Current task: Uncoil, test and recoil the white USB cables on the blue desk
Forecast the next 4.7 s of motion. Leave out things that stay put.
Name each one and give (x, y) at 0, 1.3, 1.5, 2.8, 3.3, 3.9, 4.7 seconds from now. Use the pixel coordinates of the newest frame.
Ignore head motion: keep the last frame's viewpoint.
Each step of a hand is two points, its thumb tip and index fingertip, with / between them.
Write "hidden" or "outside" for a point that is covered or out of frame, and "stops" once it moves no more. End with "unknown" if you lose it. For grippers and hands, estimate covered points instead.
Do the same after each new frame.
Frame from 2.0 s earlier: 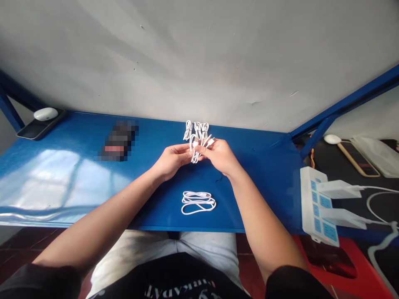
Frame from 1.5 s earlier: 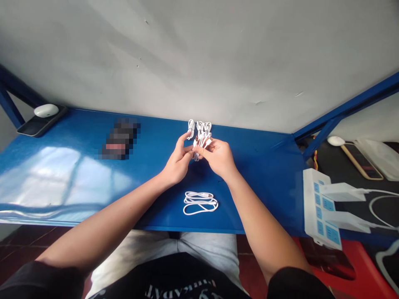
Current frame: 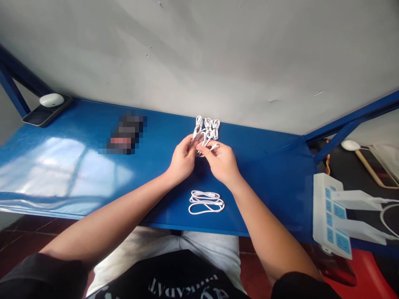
white USB cable: (204, 143) (203, 145) (202, 148) (204, 148) (201, 151) (209, 151) (216, 158)
left hand: (201, 143)/(204, 137) (206, 148)/(204, 137) (206, 145)/(206, 137) (206, 143)/(210, 148) (217, 152)/(209, 159) (213, 160)/(209, 166) (211, 161)/(214, 162)
right hand: (199, 146)/(197, 151) (208, 143)/(204, 140) (207, 143)/(202, 143) (209, 142)/(211, 131) (206, 144)/(207, 135) (202, 144)/(198, 149) (200, 153)/(203, 158)

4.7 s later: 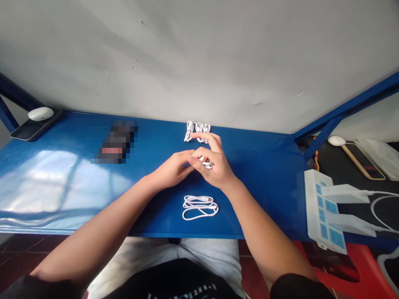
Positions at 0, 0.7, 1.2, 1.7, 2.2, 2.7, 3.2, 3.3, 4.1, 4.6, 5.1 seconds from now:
white USB cable: (205, 163) (194, 152) (194, 153) (196, 153) (194, 154) (193, 148) (194, 153) (194, 150) (198, 164) (204, 155) (195, 149)
left hand: (201, 165)/(204, 166) (191, 154)/(199, 150) (190, 155)/(199, 148) (192, 157)/(199, 142) (190, 156)/(199, 148) (197, 153)/(197, 158) (201, 155)/(194, 162) (201, 154)/(193, 163) (204, 162)/(193, 175) (206, 163)/(202, 166) (195, 151)/(196, 158)
right hand: (188, 159)/(192, 163) (192, 154)/(190, 148) (196, 152)/(192, 149) (200, 149)/(193, 147) (199, 150)/(193, 147) (195, 147)/(196, 146) (193, 146)/(189, 145) (192, 147)/(189, 145) (198, 150)/(198, 157) (207, 142)/(210, 155) (223, 150)/(222, 152)

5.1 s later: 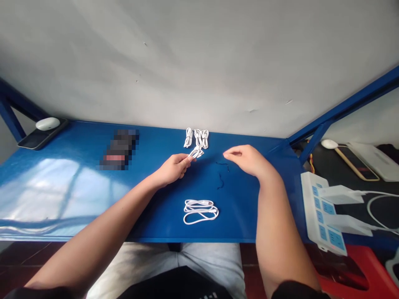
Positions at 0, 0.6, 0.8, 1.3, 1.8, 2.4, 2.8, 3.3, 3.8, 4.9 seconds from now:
black twist tie: (221, 182) (213, 174) (208, 162) (195, 159) hidden hidden hidden hidden hidden hidden
left hand: (194, 156)/(195, 163) (194, 158)/(191, 167) (194, 155)/(191, 165) (196, 154)/(193, 164) (193, 152)/(189, 162) (196, 156)/(191, 167) (195, 152)/(199, 152) (197, 153)/(200, 157) (201, 161)/(200, 168) (204, 163)/(200, 161)
right hand: (221, 155)/(219, 157) (214, 174)/(214, 176) (211, 159)/(215, 160) (196, 154)/(198, 159) (193, 159)/(198, 151) (195, 164)/(195, 157) (196, 158)/(197, 152) (198, 156)/(196, 156) (198, 158)/(196, 162) (202, 158)/(199, 164)

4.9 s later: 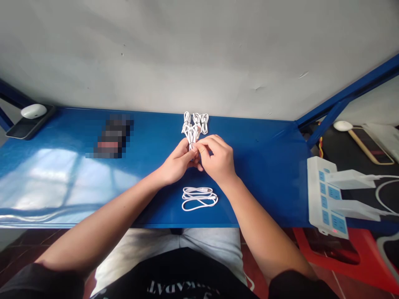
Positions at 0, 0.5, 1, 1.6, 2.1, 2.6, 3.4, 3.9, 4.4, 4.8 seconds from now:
white USB cable: (193, 141) (189, 136) (188, 141) (186, 145) (190, 143) (189, 143) (194, 144) (191, 142) (189, 138) (174, 122)
left hand: (201, 149)/(198, 147) (195, 139)/(193, 145) (195, 144)/(195, 142) (194, 144)/(194, 144) (198, 148)/(197, 146) (196, 147)/(197, 145) (197, 149)/(199, 147) (197, 147)/(197, 144) (192, 142)/(186, 138) (179, 123)/(172, 123)
right hand: (199, 143)/(196, 150) (199, 142)/(196, 150) (197, 141)/(196, 149) (198, 144)/(194, 142) (199, 147)/(197, 154) (197, 146)/(197, 147) (197, 145)/(197, 150) (198, 144)/(196, 151) (196, 144)/(194, 149) (209, 148)/(206, 148)

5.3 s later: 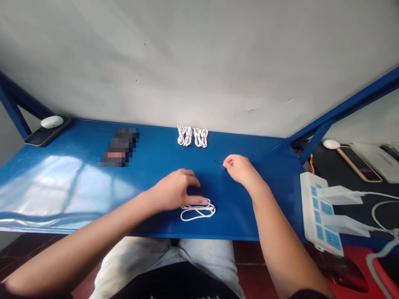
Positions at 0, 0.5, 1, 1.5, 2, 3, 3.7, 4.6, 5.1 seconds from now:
white USB cable: (198, 210) (192, 174) (190, 172) (189, 160) (188, 162) (189, 164) (189, 162) (197, 196) (197, 199)
left hand: (204, 198)/(200, 187) (193, 173)/(192, 172) (188, 171)/(191, 169) (191, 162)/(189, 156) (187, 163)/(187, 155) (188, 163)/(179, 157) (180, 152)/(174, 152) (93, 159)/(86, 146) (61, 168)/(47, 157)
right hand: (226, 165)/(223, 167) (209, 160)/(213, 164) (191, 169)/(196, 173) (188, 159)/(193, 153) (188, 159)/(194, 159) (197, 156)/(200, 158) (218, 144)/(219, 144) (328, 170)/(331, 162) (352, 179)/(359, 173)

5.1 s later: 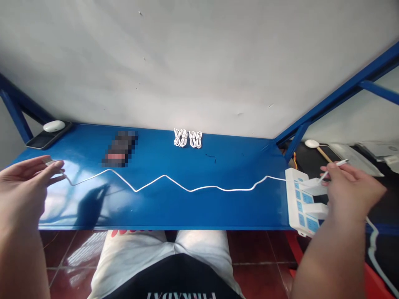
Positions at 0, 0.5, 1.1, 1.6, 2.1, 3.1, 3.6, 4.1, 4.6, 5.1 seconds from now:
white USB cable: (192, 189) (189, 186) (192, 178) (194, 163) (191, 161) (194, 160) (196, 159) (179, 173) stops
left hand: (70, 165)/(56, 155) (113, 178)/(108, 177) (175, 160)/(169, 164) (195, 157)/(181, 151) (185, 152)/(186, 152) (192, 161)/(186, 158) (195, 164)/(187, 163) (182, 146)/(172, 143) (189, 156)/(181, 156) (190, 160)/(182, 159)
right hand: (324, 170)/(329, 165) (267, 184)/(268, 183) (206, 169)/(206, 171) (196, 154)/(195, 156) (190, 153)/(193, 151) (205, 143)/(208, 141) (205, 142)/(205, 141) (175, 165)/(176, 165) (183, 202)/(187, 192) (191, 197)/(194, 197)

